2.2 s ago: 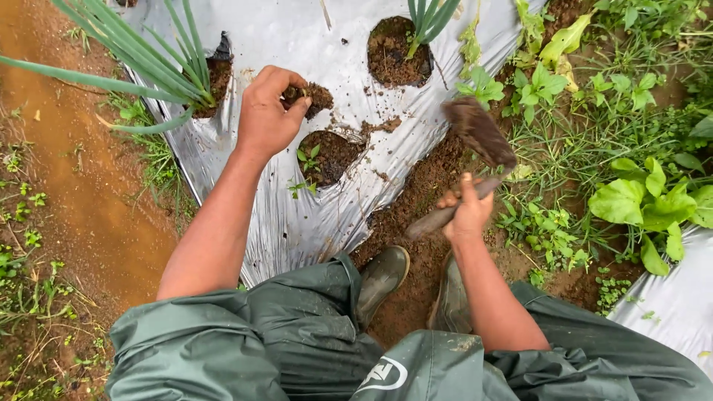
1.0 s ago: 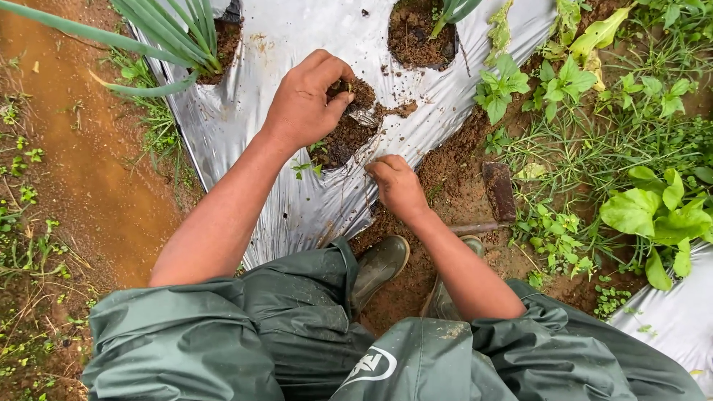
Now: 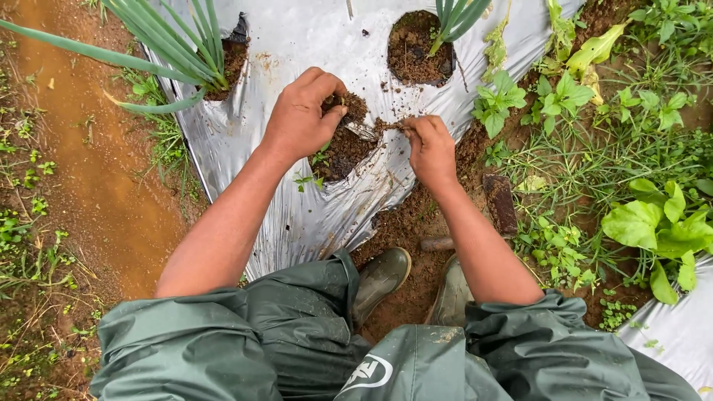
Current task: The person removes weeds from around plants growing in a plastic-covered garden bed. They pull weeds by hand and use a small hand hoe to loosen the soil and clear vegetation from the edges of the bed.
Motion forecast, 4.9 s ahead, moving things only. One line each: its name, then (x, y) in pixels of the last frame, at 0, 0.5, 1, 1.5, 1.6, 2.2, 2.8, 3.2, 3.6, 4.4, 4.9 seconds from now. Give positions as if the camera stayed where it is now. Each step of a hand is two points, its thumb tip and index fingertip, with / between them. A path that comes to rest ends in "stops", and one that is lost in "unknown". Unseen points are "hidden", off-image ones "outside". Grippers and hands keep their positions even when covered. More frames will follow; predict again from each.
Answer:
clump of soil and roots: (349, 108) (346, 106) (300, 125) (222, 183) (208, 197) (179, 329) hidden hidden hidden hidden hidden
left hand: (342, 109)/(340, 98) (340, 107)/(338, 94) (299, 125)/(293, 112) (210, 190)/(199, 185) (199, 209)/(189, 206) (190, 319)/(183, 320) (233, 293)/(222, 292) (289, 147)/(283, 138) (429, 141)/(439, 120) (452, 148)/(467, 121) (456, 144)/(467, 120)
right hand: (408, 132)/(404, 123) (365, 144)/(357, 131) (353, 161)/(349, 155) (351, 144)/(346, 142) (348, 139)/(340, 132) (375, 137)/(359, 131) (417, 172)/(395, 158) (446, 168)/(448, 159) (474, 132)/(482, 131) (472, 119)/(475, 120) (467, 137)/(481, 118)

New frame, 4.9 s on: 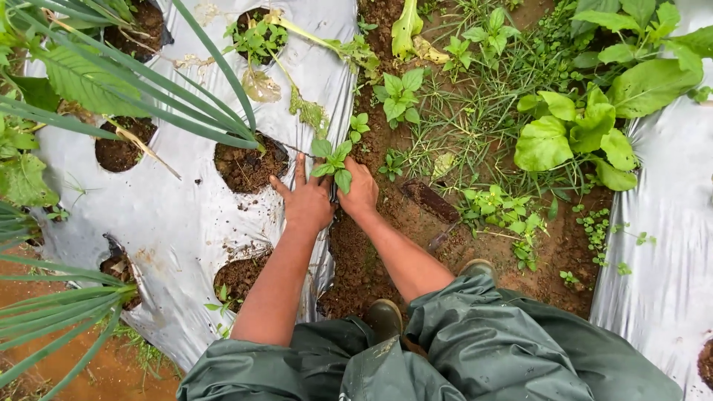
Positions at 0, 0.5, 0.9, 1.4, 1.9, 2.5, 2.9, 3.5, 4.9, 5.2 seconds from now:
bunch of broad-leaved weeds: (332, 163) (340, 152) (404, 119) (370, 128) (391, 105) (360, 128) (400, 120) (406, 115) (375, 134) (365, 144)
left hand: (333, 204)/(329, 176) (325, 201)/(329, 173) (339, 199)/(333, 169) (343, 191)/(332, 165) stops
right hand: (346, 183)/(344, 161) (343, 176)/(340, 160) (392, 140)/(394, 134) (367, 153)/(364, 144) (376, 123)/(378, 120) (354, 150)/(358, 142) (386, 142)/(390, 137) (390, 147)/(394, 140) (380, 152)/(383, 147) (371, 154)/(374, 148)

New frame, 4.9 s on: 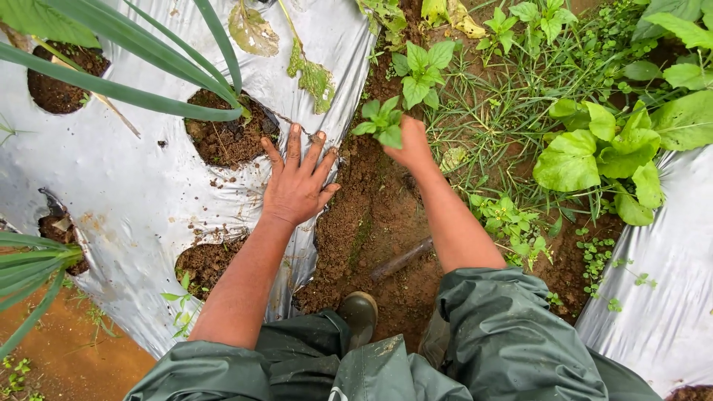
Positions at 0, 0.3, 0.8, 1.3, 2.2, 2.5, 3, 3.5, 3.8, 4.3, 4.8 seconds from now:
small hand hoe with wooden handle: (408, 255) (408, 255) (408, 255) (408, 255) (408, 255) (408, 255) (408, 255) (408, 255) (408, 255) (408, 255) (427, 242)
bunch of broad-leaved weeds: (381, 121) (368, 133) (313, 26) outside (411, 25) (387, 66) (98, 389) outside outside outside hidden
left hand: (339, 184)/(333, 152) (339, 187)/(331, 155) (338, 188)/(333, 154) (338, 190)/(336, 154) (340, 194)/(333, 159) (352, 220)/(369, 200) outside/(136, 357) outside outside outside (221, 319)/(218, 290)
right hand: (382, 140)/(387, 135) (372, 143)/(376, 136) (337, 36)/outside (321, 40)/outside (377, 39)/(419, 49) (349, 85)/(384, 95) (124, 390)/(137, 368) outside outside outside (413, 246)/(418, 249)

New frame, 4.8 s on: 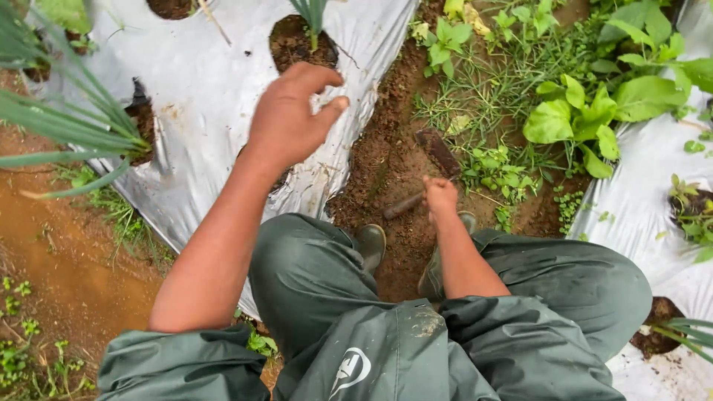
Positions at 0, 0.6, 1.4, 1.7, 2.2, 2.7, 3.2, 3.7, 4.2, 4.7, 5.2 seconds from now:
small hand hoe with wooden handle: (439, 173) (440, 186) (621, 117) outside (699, 176) (642, 193) (560, 195) (530, 205) (517, 218) (520, 207) (523, 206)
left hand: (338, 105)/(337, 87) (470, 143)/(461, 139) (475, 142)/(467, 119) (490, 151)/(479, 127) (564, 166)/(553, 141) outside (525, 167)/(529, 166) (468, 172)/(474, 176) (432, 194)/(434, 188) (434, 189)/(434, 185) (429, 185)/(430, 176)
right hand: (427, 178)/(430, 182) (414, 195)/(426, 207) (548, 159)/(559, 157) (679, 196)/(701, 188) (643, 205)/(664, 211) (598, 226)/(615, 230) (520, 212)/(531, 219) (498, 208)/(497, 215) (485, 218)/(486, 236) (490, 212)/(492, 224) (491, 211)/(491, 219)

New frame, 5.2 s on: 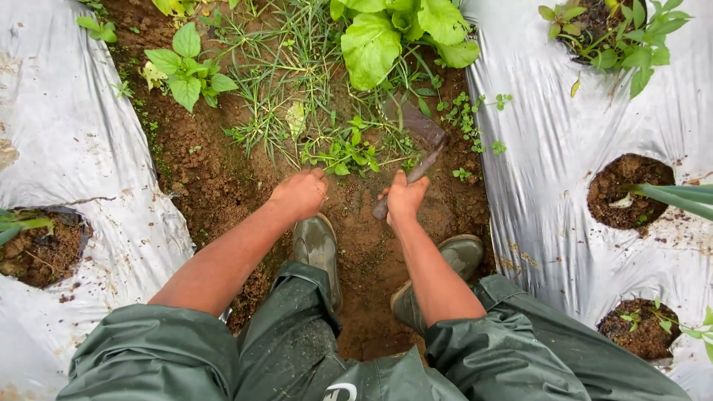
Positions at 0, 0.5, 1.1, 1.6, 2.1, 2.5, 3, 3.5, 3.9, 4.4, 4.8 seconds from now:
small hand hoe with wooden handle: (426, 145) (416, 162) (408, 172) (415, 167) (392, 164) (405, 169) (383, 197) (391, 188) (417, 128) (434, 172) (402, 183)
bunch of small-leaved weeds: (349, 153) (349, 153) (349, 153) (349, 153) (349, 153) (349, 153) (349, 153) (349, 153) (333, 193) stops
left hand: (321, 201)/(316, 189) (319, 189)/(313, 180) (300, 187)/(296, 177) (292, 179)/(285, 168) (287, 182)/(278, 171) (286, 183)/(275, 170) (285, 179)/(277, 169) (293, 166)/(290, 150) (332, 199)/(328, 173) (331, 197)/(331, 173) (322, 193)/(322, 175)
right hand: (401, 171)/(410, 174) (396, 189)/(410, 188) (390, 204)/(405, 202) (393, 200)/(410, 199) (382, 199)/(391, 197) (388, 202)/(397, 200) (377, 231)/(385, 229) (384, 215)/(389, 214) (409, 161)/(415, 160) (419, 206)/(426, 205) (389, 220)/(397, 219)

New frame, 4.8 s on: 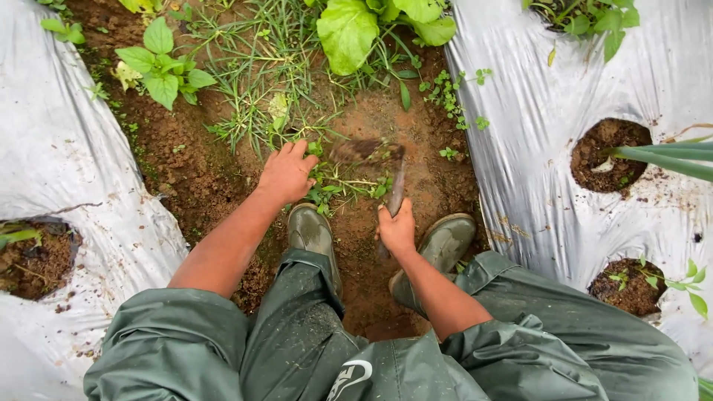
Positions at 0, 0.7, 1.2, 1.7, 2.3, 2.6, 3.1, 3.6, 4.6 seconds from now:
small hand hoe with wooden handle: (392, 169) (420, 149) (428, 166) (397, 166) (420, 142) stops
bunch of small-leaved weeds: (325, 183) (314, 176) (315, 181) (295, 185) (272, 179) (285, 179) (270, 168) (323, 158) (303, 186)
left hand: (314, 185)/(312, 167) (309, 181)/(304, 174) (307, 182)/(305, 173) (303, 176)/(302, 173) (311, 183)/(295, 152) (320, 171)/(297, 162) (301, 149)/(303, 163) (284, 139)/(300, 143) (270, 137)/(279, 143)
right hand: (383, 206)/(391, 205) (396, 186)/(409, 187) (400, 191)/(412, 194) (381, 187)/(402, 188) (372, 210)/(371, 172) (365, 168)/(362, 152) (330, 200)/(326, 173) (368, 182)/(363, 167) (350, 206)/(341, 197)

